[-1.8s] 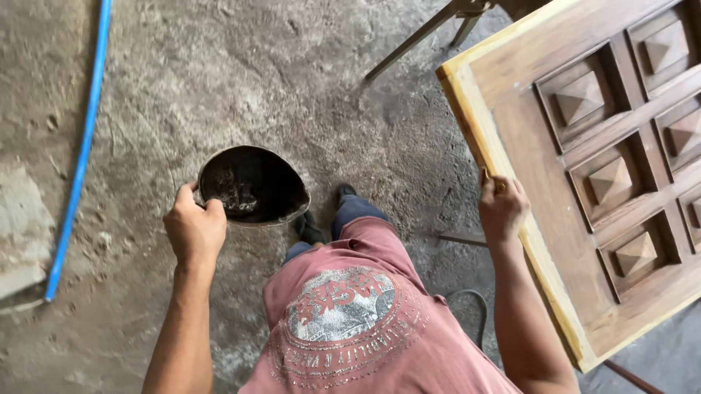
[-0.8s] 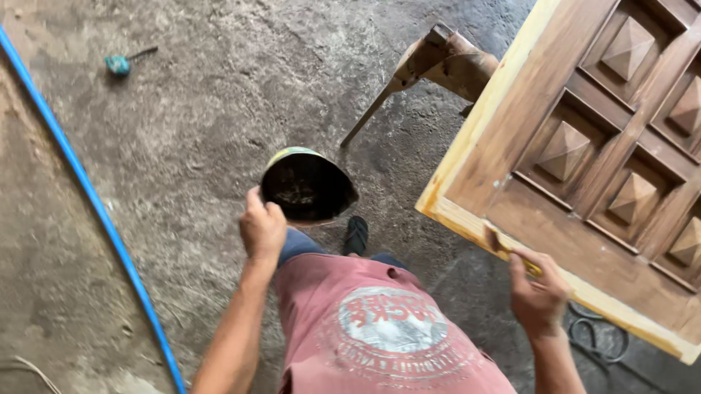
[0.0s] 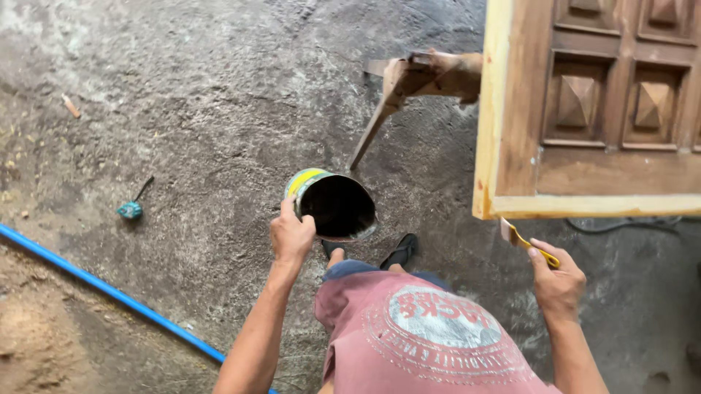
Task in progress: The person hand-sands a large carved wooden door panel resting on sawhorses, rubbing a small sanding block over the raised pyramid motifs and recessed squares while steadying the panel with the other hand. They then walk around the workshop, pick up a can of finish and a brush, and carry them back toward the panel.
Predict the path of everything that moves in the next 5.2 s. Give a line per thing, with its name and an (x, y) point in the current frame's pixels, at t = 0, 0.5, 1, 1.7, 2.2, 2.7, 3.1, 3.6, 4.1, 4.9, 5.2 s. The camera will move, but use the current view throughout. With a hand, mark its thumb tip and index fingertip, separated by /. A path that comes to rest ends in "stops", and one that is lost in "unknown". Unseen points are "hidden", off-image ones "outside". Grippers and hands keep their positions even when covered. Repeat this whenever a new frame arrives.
large green and yellow open can: (332, 205) (351, 204) (384, 255) (473, 272) (549, 265) (634, 241) outside outside (678, 280) (658, 247) (619, 247)
yellow paintbrush with white bristles: (527, 243) (499, 242) (575, 242) (645, 233) (567, 235) (693, 240) (689, 239) outside outside outside outside
left hand: (304, 215)/(291, 194) (317, 214)/(313, 193) (359, 272)/(357, 258) (459, 283)/(457, 268) (548, 271)/(544, 261) (641, 237)/(640, 230) outside outside (668, 277)/(669, 253) (650, 251)/(641, 237) (615, 252)/(606, 240)
right hand: (531, 250)/(535, 240) (502, 252)/(503, 246) (572, 245)/(569, 246) (662, 233)/(658, 230) (578, 240)/(576, 232) (700, 243)/(700, 236) (685, 241)/(679, 234) outside (655, 293)/(651, 293) outside outside

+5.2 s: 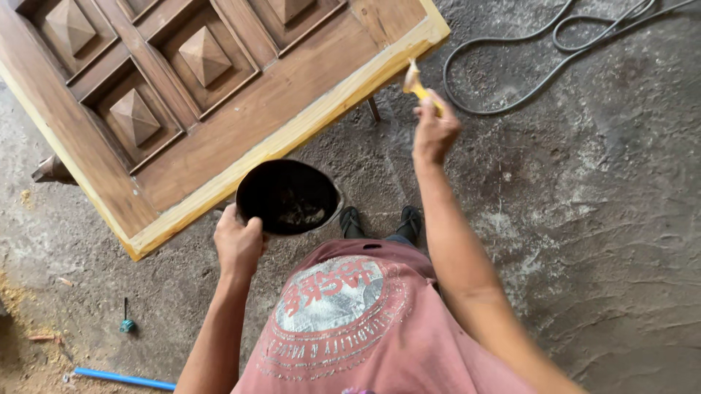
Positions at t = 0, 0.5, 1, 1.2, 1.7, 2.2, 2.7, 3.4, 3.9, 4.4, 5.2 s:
large green and yellow open can: (288, 197) (302, 201) (393, 150) (465, 104) outside outside outside outside outside outside outside
yellow paintbrush with white bristles: (421, 91) (359, 130) (587, 158) outside outside outside outside outside outside outside outside
left hand: (254, 217)/(253, 207) (266, 217)/(262, 204) (359, 157)/(352, 144) (431, 107)/(422, 96) outside outside outside outside outside outside outside
right hand: (438, 83)/(439, 73) (371, 134)/(371, 123) (593, 173)/(597, 163) outside outside outside outside outside outside outside outside

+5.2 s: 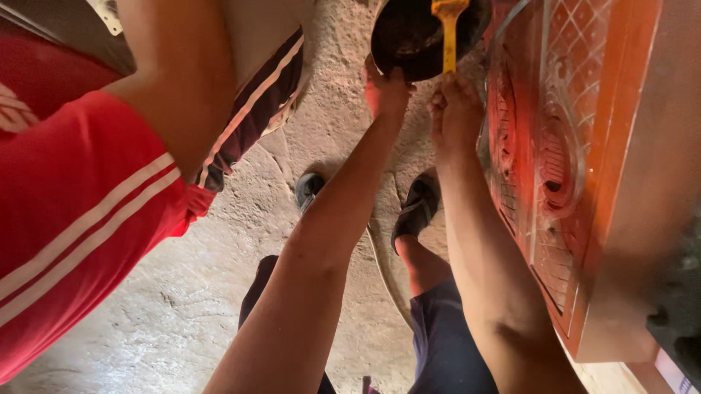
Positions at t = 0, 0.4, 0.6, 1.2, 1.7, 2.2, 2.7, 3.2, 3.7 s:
yellow paintbrush with white bristles: (449, 24) (456, 42) (456, 42) (456, 42) (456, 42) (456, 42) hidden hidden hidden
small orange tin of finish: hidden hidden (306, 28) (335, 102) (335, 104) (349, 159) (358, 358) outside outside
stained paintbrush with brown bristles: hidden hidden hidden (315, 63) (321, 71) (426, 174) outside outside outside
left hand: (401, 50)/(368, 30) (401, 72)/(361, 62) (370, 111)/(339, 90) (325, 135)/(307, 125) (281, 86)/(255, 93) (353, 173)/(335, 144) (339, 380)/(398, 357) outside outside
right hand: (448, 38)/(442, 37) (454, 42)/(449, 48) (427, 101)/(426, 109) (345, 135)/(318, 120) (314, 90)/(290, 99) (390, 183)/(384, 189) outside outside outside

